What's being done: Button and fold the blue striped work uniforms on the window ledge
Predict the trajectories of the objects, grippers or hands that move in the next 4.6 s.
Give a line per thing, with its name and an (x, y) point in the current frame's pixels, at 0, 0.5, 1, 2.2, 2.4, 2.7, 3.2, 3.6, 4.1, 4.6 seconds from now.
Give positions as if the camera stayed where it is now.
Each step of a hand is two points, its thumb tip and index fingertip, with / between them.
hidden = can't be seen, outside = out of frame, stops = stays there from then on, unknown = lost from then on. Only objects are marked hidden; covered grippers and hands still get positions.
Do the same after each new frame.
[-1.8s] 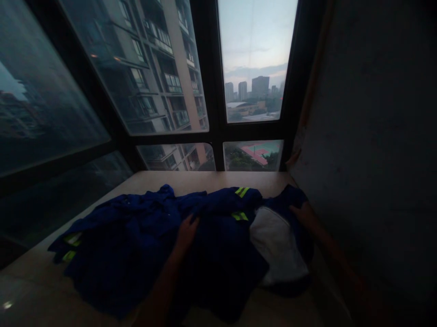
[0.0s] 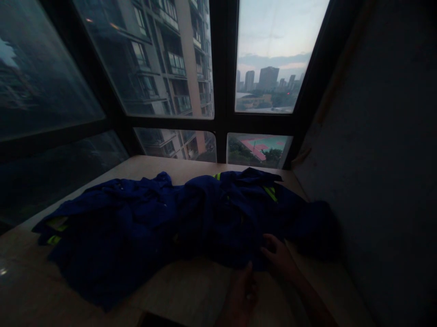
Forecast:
right hand: (261, 247)/(261, 237) (321, 237)/(322, 235) (260, 274)/(251, 264) (263, 279)/(263, 284) (265, 279)/(266, 282) (262, 281)/(262, 285) (260, 282)/(258, 286) stops

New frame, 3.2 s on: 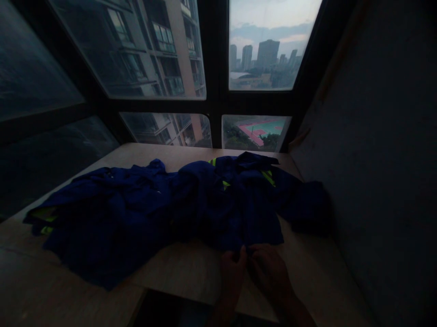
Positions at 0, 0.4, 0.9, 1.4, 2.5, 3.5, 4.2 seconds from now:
left hand: (247, 243)/(241, 266) (247, 246)/(240, 267) (245, 247)/(239, 252) (245, 248)/(239, 254) (244, 245)/(240, 260) stops

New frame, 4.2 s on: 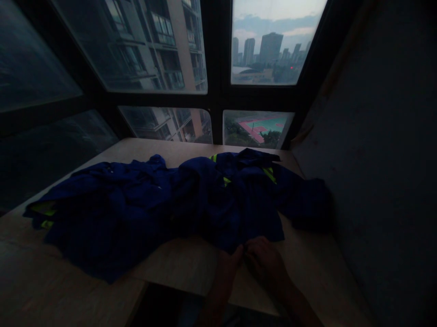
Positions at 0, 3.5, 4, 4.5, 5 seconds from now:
left hand: (245, 243)/(240, 255) (244, 252)/(245, 264) (241, 249)/(241, 267) (243, 253)/(240, 264) (242, 255)/(242, 270)

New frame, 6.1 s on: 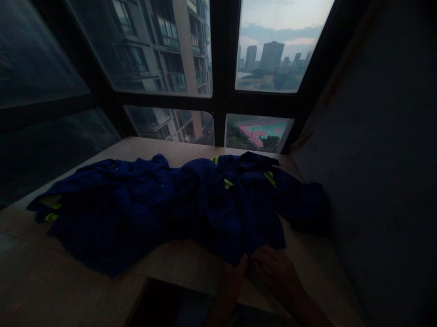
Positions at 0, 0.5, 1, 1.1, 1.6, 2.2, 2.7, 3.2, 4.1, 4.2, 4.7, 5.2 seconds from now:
right hand: (258, 260)/(251, 262) (257, 270)/(247, 267) (258, 268)/(248, 266) (257, 268)/(248, 266) (260, 269)/(249, 263) (253, 262)/(248, 266) (255, 265)/(249, 269) (253, 264)/(248, 267) (256, 264)/(246, 263) (256, 265)/(244, 264) (255, 262)/(249, 266) (251, 257)/(245, 256)

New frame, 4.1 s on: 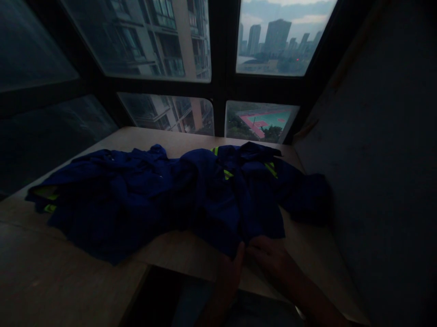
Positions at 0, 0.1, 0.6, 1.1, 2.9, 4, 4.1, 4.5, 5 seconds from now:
blue work jacket with yellow stripes: (238, 195) (238, 196) (238, 196) (237, 196) (240, 199) (246, 217) (247, 217) (244, 217) (243, 216)
right hand: (254, 254)/(245, 253) (254, 254)/(242, 254) (253, 251)/(248, 255) (249, 247)/(244, 246) (250, 153)/(246, 153) (255, 171)/(254, 169) (261, 171)/(260, 169) (269, 173)/(267, 170) (280, 185)/(277, 183)

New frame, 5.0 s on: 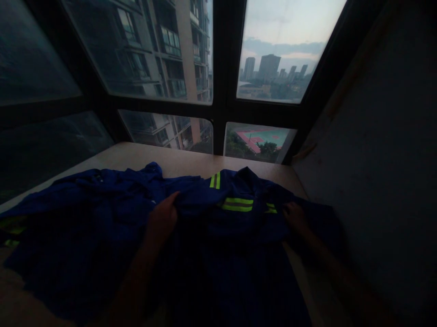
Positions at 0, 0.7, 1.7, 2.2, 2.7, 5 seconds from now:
blue work jacket with yellow stripes: (246, 250) (235, 250) (235, 248) (236, 246) (242, 254) (247, 221)
left hand: (171, 207)/(177, 193) (197, 185)/(194, 183) (206, 199)/(203, 198) (192, 176)/(191, 176) (163, 176)/(166, 165) (225, 173)/(226, 166)
right hand: (285, 210)/(281, 208) (279, 191)/(278, 189) (277, 190)/(276, 190) (285, 181)/(281, 180) (317, 177)/(314, 176) (274, 166)/(274, 159)

